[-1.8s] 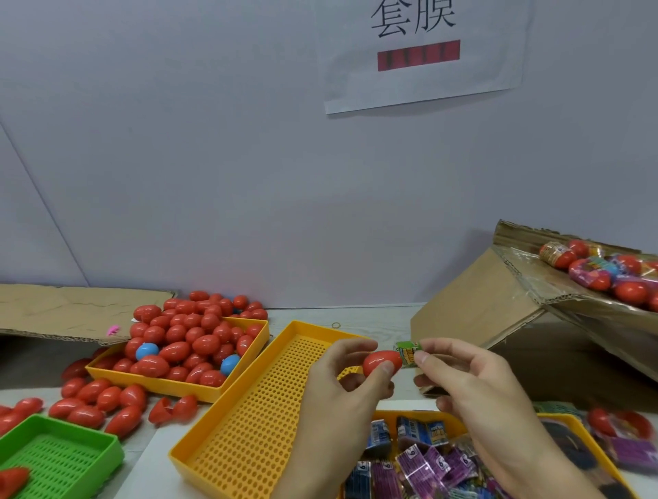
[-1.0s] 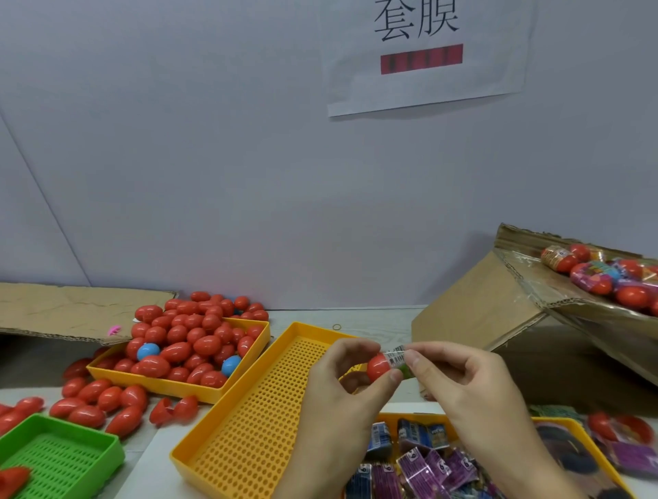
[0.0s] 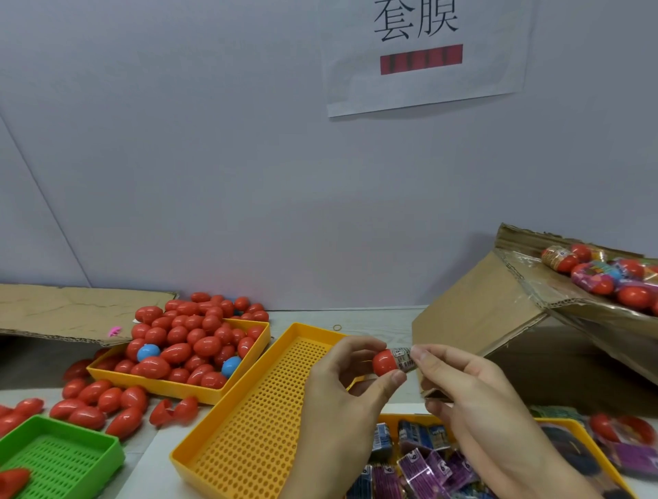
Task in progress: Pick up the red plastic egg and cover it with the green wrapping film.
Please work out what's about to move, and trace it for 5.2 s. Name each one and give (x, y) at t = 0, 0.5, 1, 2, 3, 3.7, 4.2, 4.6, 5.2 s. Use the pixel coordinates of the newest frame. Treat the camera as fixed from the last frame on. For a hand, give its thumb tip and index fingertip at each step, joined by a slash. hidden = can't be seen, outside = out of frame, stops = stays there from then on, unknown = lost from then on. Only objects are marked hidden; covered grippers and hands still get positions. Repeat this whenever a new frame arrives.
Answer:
green wrapping film: (403, 359) (404, 363) (400, 365) (384, 354) (394, 361) (382, 364) (381, 358) (391, 362) (390, 371)
left hand: (408, 376)/(395, 349) (408, 384)/(401, 359) (406, 383)/(405, 354) (403, 356)/(392, 345) (406, 362)/(408, 389) (403, 358)/(413, 364) (399, 347)/(416, 359) (376, 346)/(412, 369) (380, 348)/(406, 362)
right hand: (413, 359)/(397, 357) (411, 357)/(400, 366) (409, 354)/(397, 349) (373, 393)/(385, 358) (387, 393)/(390, 347) (381, 398)/(378, 345) (383, 393)/(380, 343) (377, 394)/(383, 339) (375, 399)/(374, 345)

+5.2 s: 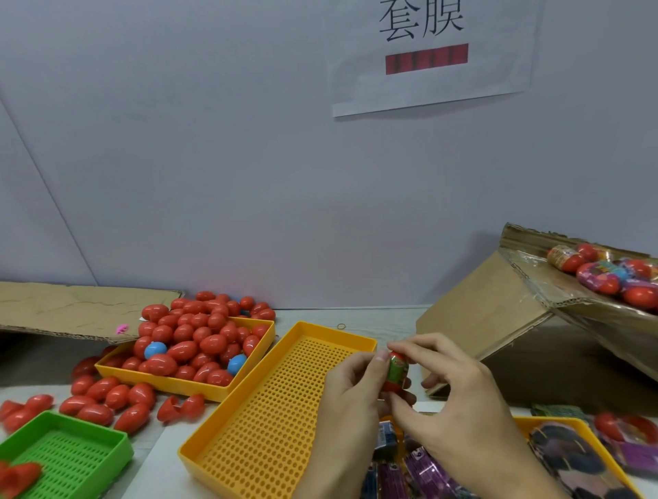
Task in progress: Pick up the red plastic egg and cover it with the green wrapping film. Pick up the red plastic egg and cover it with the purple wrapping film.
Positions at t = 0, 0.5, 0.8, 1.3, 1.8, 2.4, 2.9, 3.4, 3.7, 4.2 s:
red plastic egg: (396, 370) (399, 367) (402, 362) (399, 359) (397, 355) (393, 358) (445, 284) hidden hidden hidden
green wrapping film: (396, 369) (400, 364) (402, 360) (399, 359) (397, 353) (393, 352) (449, 277) hidden hidden hidden
left hand: (385, 346)/(411, 360) (387, 343)/(407, 371) (394, 350)/(424, 371) (393, 372)/(415, 366) (390, 350)/(412, 356) (386, 348)/(401, 356) (452, 266)/(436, 279) (437, 286)/(439, 291) (292, 307)/(294, 309) (263, 303)/(253, 300)
right hand: (381, 397)/(380, 343) (387, 383)/(384, 337) (394, 372)/(384, 337) (385, 383)/(382, 338) (401, 358)/(388, 330) (400, 357)/(388, 331) (409, 351)/(397, 345) (368, 355)/(356, 363) (400, 364)/(388, 367) (401, 366)/(392, 377)

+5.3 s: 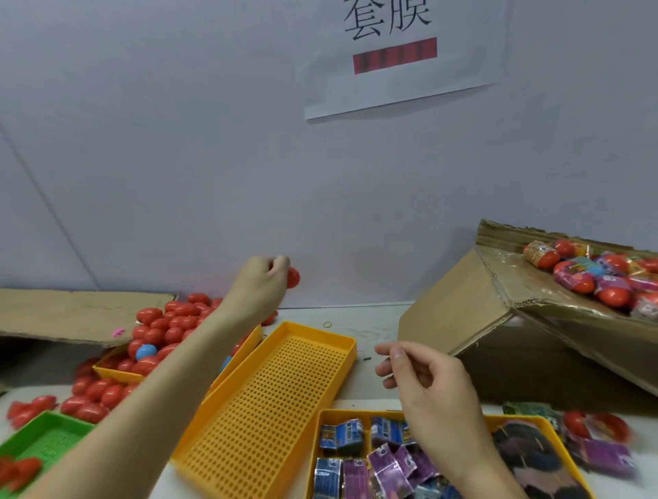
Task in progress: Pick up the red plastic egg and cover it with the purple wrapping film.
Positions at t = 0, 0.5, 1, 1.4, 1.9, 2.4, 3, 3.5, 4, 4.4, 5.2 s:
red plastic egg: (291, 278) (336, 388) (307, 378) (314, 375) (334, 375) (322, 405) (334, 418) (338, 417) (346, 442) (350, 444) (308, 425)
purple wrapping film: hidden hidden (385, 477) (385, 477) (385, 477) (386, 484) (381, 477) (398, 464) (398, 443) (397, 437) (365, 409)
left hand: (279, 256)/(285, 279) (341, 357)/(356, 384) (322, 359)/(328, 358) (340, 363)/(333, 364) (364, 360)/(348, 351) (354, 392)/(344, 389) (369, 410)/(357, 404) (371, 413)/(363, 407) (402, 454)/(393, 436) (382, 451)/(382, 440) (369, 425)/(366, 423)
right hand: (393, 345)/(375, 354) (392, 357)/(373, 367) (369, 369)/(351, 378) (366, 408)/(358, 416) (372, 497)/(371, 472) (366, 493)/(369, 467) (368, 481)/(378, 482) (373, 485)/(386, 473) (381, 453)/(383, 443) (401, 403)/(398, 415) (405, 393)/(375, 402)

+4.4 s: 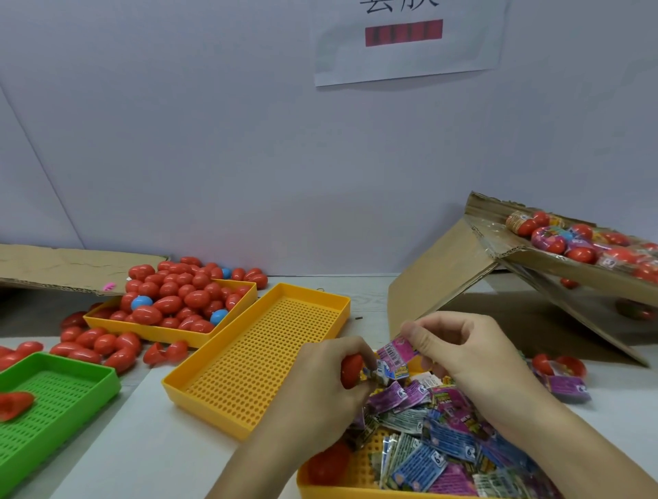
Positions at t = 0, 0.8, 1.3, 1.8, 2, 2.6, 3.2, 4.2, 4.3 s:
red plastic egg: (352, 369) (321, 339) (333, 347) (326, 342) (325, 342) (336, 346) (338, 345) (346, 348) (345, 347)
purple wrapping film: (397, 355) (372, 328) (371, 340) (377, 345) (375, 348) (386, 347) (395, 341) (381, 334) (380, 335)
left hand: (380, 376)/(381, 365) (377, 334)/(371, 341) (396, 352)/(381, 344) (367, 328)/(372, 336) (367, 324)/(373, 329) (383, 333)/(390, 334) (383, 327)/(387, 343) (380, 343)/(379, 337) (379, 341)/(378, 331)
right hand: (405, 320)/(398, 337) (410, 308)/(379, 324) (384, 344)/(371, 334) (382, 355)/(379, 305) (381, 360)/(372, 308) (385, 347)/(376, 322) (392, 337)/(397, 322) (381, 342)/(384, 304) (378, 345)/(384, 301)

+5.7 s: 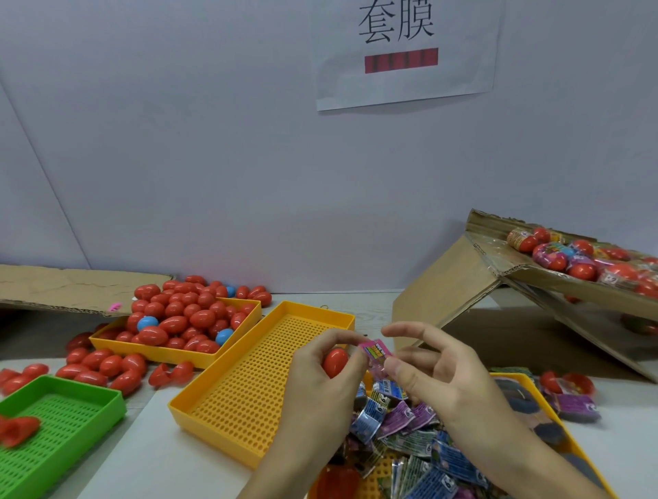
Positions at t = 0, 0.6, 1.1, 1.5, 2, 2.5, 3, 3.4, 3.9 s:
red plastic egg: (335, 362) (334, 361) (340, 361) (344, 365) (372, 358) (367, 359) (375, 360) stops
purple wrapping film: (375, 356) (376, 357) (384, 357) (384, 364) (415, 344) (410, 340) (401, 343) (395, 342) (391, 340)
left hand: (370, 345)/(379, 348) (368, 342)/(382, 344) (376, 346)/(390, 347) (381, 354)/(392, 357) (389, 363)/(386, 334) (375, 341)/(383, 353) (371, 337)/(386, 351) (373, 338)/(381, 355) (390, 353)/(384, 352)
right hand: (382, 360)/(379, 329) (391, 362)/(376, 352) (400, 338)/(376, 353) (390, 351)/(372, 362) (415, 335)/(404, 338) (410, 335)/(401, 333) (408, 342)/(390, 341) (401, 350)/(388, 344) (397, 350)/(388, 338)

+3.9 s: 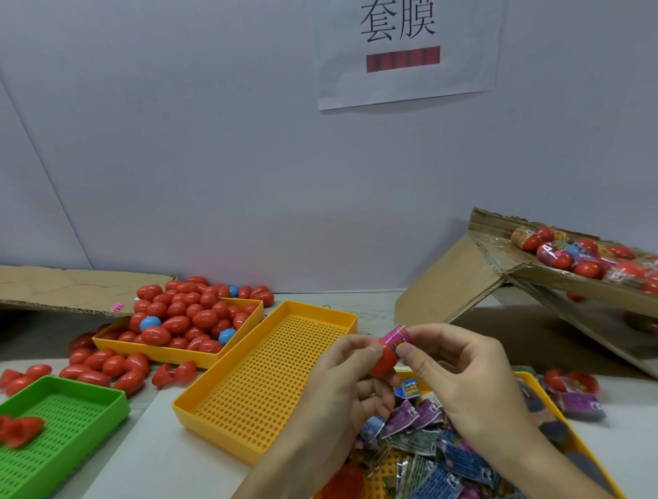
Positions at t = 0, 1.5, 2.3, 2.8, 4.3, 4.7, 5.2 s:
red plastic egg: (383, 359) (389, 356) (386, 358) (374, 349) (385, 358) stops
purple wrapping film: (396, 339) (405, 351) (399, 354) (387, 339) (388, 352) (388, 353) (391, 346)
left hand: (395, 352)/(388, 351) (412, 374)/(397, 345) (410, 373)/(396, 346) (398, 354)/(389, 339) (389, 339)/(412, 346) (376, 334)/(412, 350) (403, 342)/(415, 379)
right hand: (402, 349)/(392, 337) (413, 348)/(399, 335) (408, 351)/(396, 338) (384, 359)/(384, 331) (381, 384)/(377, 334) (378, 385)/(377, 334) (386, 383)/(384, 332)

